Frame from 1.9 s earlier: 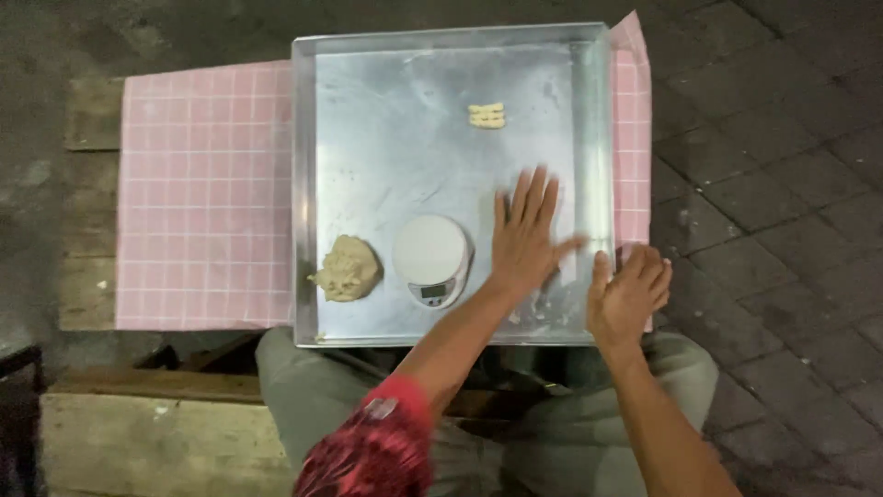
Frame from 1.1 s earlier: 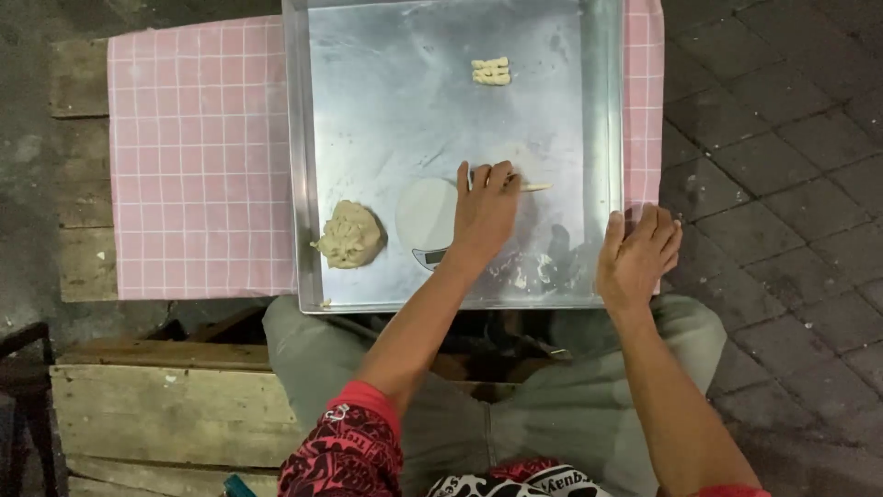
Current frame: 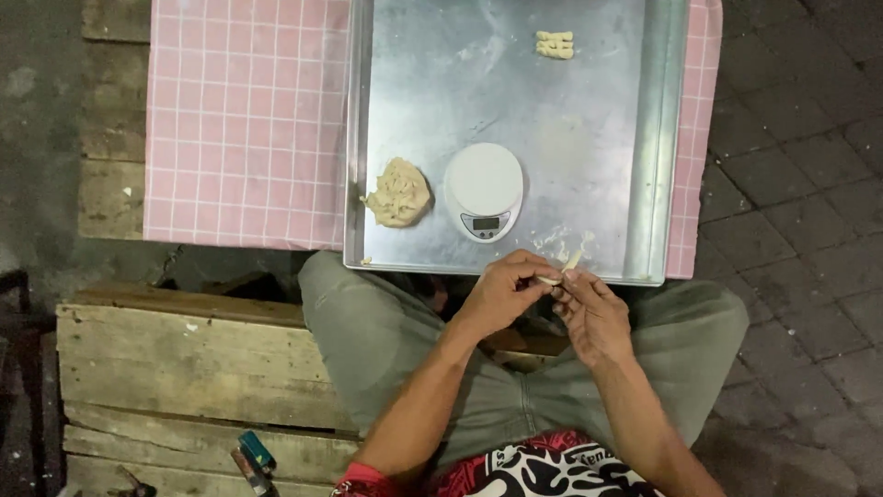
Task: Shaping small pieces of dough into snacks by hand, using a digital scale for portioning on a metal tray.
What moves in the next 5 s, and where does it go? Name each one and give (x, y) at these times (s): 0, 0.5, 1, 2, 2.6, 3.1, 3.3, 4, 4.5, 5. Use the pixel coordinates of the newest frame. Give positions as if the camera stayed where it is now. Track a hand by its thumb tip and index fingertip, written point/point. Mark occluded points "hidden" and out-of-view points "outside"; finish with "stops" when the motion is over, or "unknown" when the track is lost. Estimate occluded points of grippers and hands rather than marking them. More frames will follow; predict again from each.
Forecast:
left hand: (551, 285)/(558, 274) (550, 275)/(549, 250) (559, 277)/(546, 256) (558, 276)/(559, 259) (559, 273)/(556, 266) (561, 274)/(561, 265) (563, 274)/(562, 263) (562, 268)/(559, 260) (553, 265)/(555, 251) (555, 265)/(552, 253)

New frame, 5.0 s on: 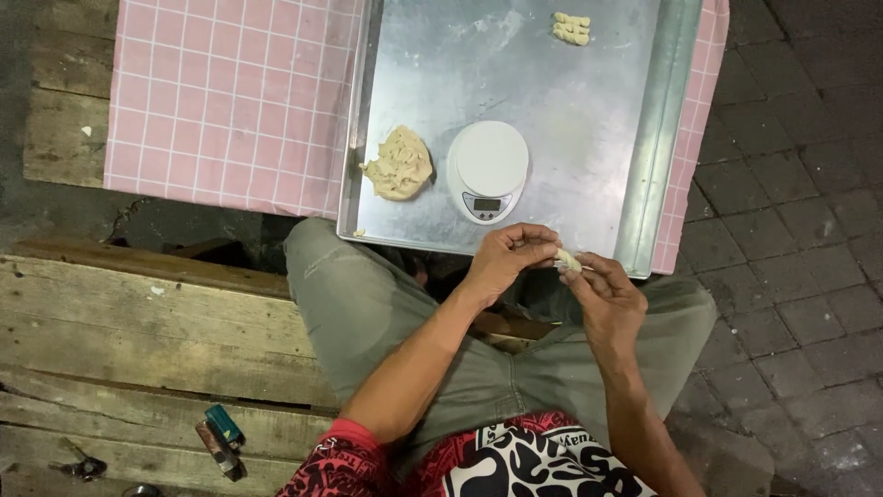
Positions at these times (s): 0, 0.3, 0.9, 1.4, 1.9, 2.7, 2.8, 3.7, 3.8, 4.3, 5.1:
small dough strip: (566, 261) (567, 258) (583, 169) (569, 48) stops
left hand: (557, 248)/(554, 235) (553, 243)/(553, 237) (543, 248)/(548, 237) (564, 238)/(561, 226) (561, 93)/(556, 96) (578, 55)/(558, 66) (576, 58)/(557, 67) (395, 182)/(372, 155) (408, 181)/(378, 149) (402, 163)/(391, 158) (520, 251)/(517, 240)
right hand: (569, 270)/(579, 255) (575, 271)/(587, 256) (584, 167)/(597, 158) (658, 152)/(719, 146) (675, 154)/(720, 151) (664, 155)/(708, 153) (663, 154)/(708, 151) (661, 155)/(701, 156) (662, 154)/(700, 156) (656, 160)/(695, 162) (524, 269)/(534, 245)

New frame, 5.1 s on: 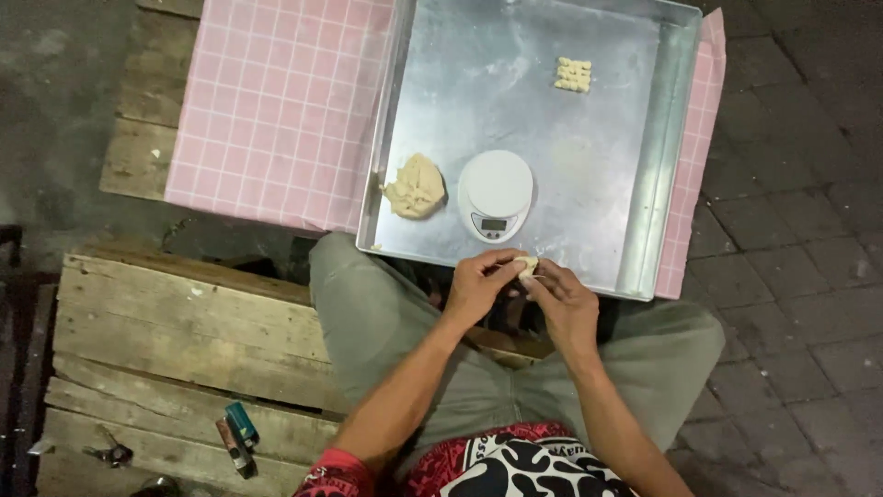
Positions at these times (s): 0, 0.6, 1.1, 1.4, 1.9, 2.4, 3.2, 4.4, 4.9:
small dough piece: (526, 265) (528, 266) (530, 272) (559, 274) (584, 198) (519, 275) (536, 298) (537, 286) (531, 284)
left hand: (523, 263)/(521, 253) (529, 266)/(524, 254) (508, 245)/(504, 235) (422, 182)/(418, 174) (509, 259)/(512, 244) (525, 279)/(518, 261) (533, 285)/(539, 286) (527, 285)/(529, 276) (521, 276)/(528, 280)
right hand: (527, 281)/(537, 259) (527, 275)/(540, 262) (528, 276)/(537, 265) (558, 275)/(567, 265) (583, 201)/(589, 194) (529, 285)/(529, 274) (537, 296)/(538, 290) (536, 288)/(543, 274) (529, 287)/(535, 274)

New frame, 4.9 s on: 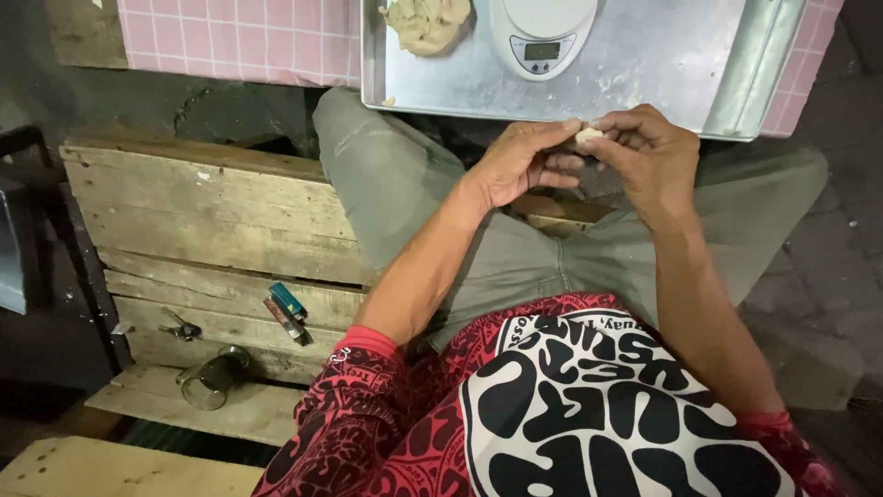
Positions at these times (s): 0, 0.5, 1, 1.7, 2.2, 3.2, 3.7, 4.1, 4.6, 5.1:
small dough piece: (589, 135) (588, 136) (591, 132) hidden hidden hidden hidden outside stops
left hand: (576, 126)/(585, 131) (576, 129)/(585, 133) (570, 129)/(574, 128) (628, 157)/(645, 131) (586, 117)/(610, 115) (601, 122)/(633, 54) (616, 150)/(632, 116) (573, 145)/(573, 102) (660, 93)/(678, 13) outside
right hand: (586, 140)/(596, 121) (591, 142)/(599, 123) (589, 141)/(597, 118) (605, 188)/(631, 50) (605, 180)/(643, 66) (677, 114)/(737, 17) (630, 122)/(593, 120) (768, 70)/(747, 65) outside outside

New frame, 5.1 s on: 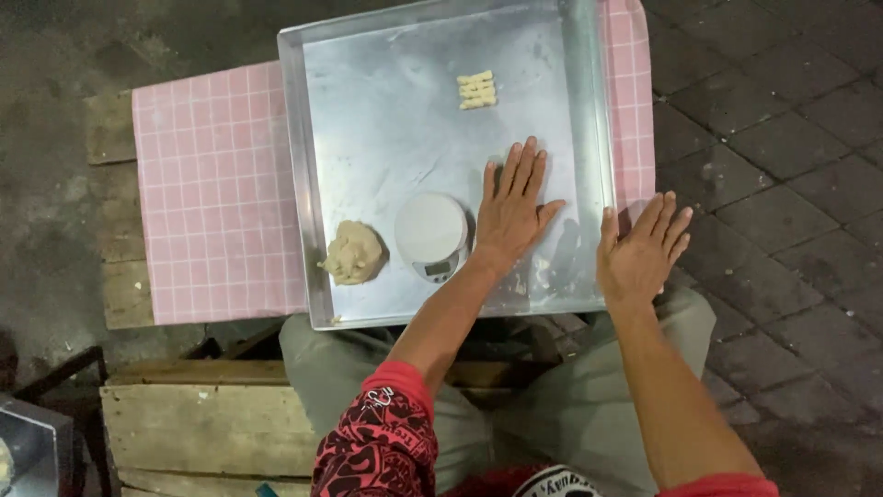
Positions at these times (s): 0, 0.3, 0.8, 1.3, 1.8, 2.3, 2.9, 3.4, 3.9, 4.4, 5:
small dough piece: (456, 337) (456, 337) (456, 337) (456, 337) (456, 337) (456, 337) (456, 337) (456, 337) (539, 179) (507, 333) (469, 349)
left hand: (565, 203)/(544, 153) (577, 148)/(550, 93) (582, 231)/(543, 180) (587, 232)/(545, 180) (590, 221)/(549, 168) (595, 207)/(559, 153) (587, 233)/(563, 182) (526, 63)/(494, 30) (519, 175)/(518, 169) (519, 302)/(523, 297) (473, 322)/(487, 326)
right hand: (607, 212)/(660, 199) (610, 217)/(658, 201) (611, 212)/(656, 202) (611, 214)/(654, 203) (614, 215)/(654, 204) (616, 214)/(653, 203) (616, 215)/(650, 205) (622, 217)/(656, 201) (618, 221)/(651, 206) (536, 286)/(529, 292) (508, 323)/(512, 314)

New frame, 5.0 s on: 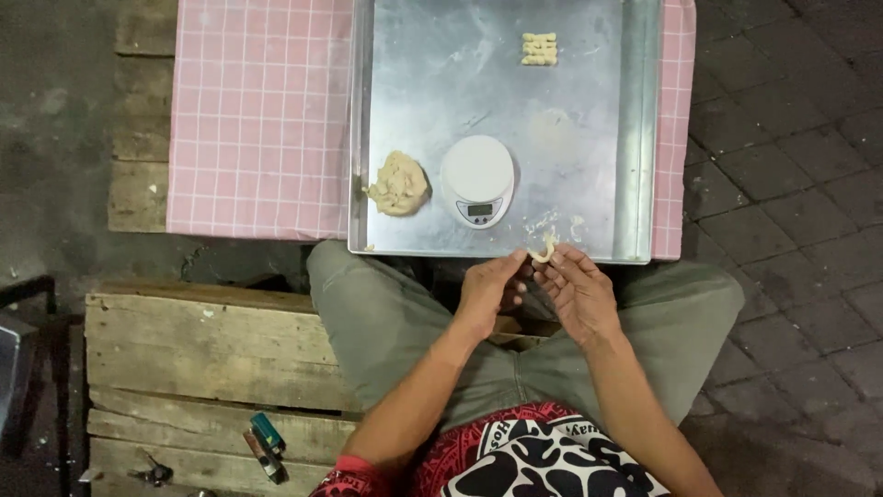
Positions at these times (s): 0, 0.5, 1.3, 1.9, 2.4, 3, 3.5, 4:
small dough piece: (544, 253) (532, 261) (534, 263) (530, 260) stops
left hand: (521, 253)/(527, 262) (528, 263)/(525, 257) (525, 259)/(524, 270) (526, 262)/(526, 261) (525, 264)/(514, 249) stops
right hand: (554, 256)/(556, 251) (542, 266)/(544, 261) (539, 275)/(544, 265) (537, 270)/(545, 260) (532, 273)/(542, 258) (533, 271)/(538, 257) stops

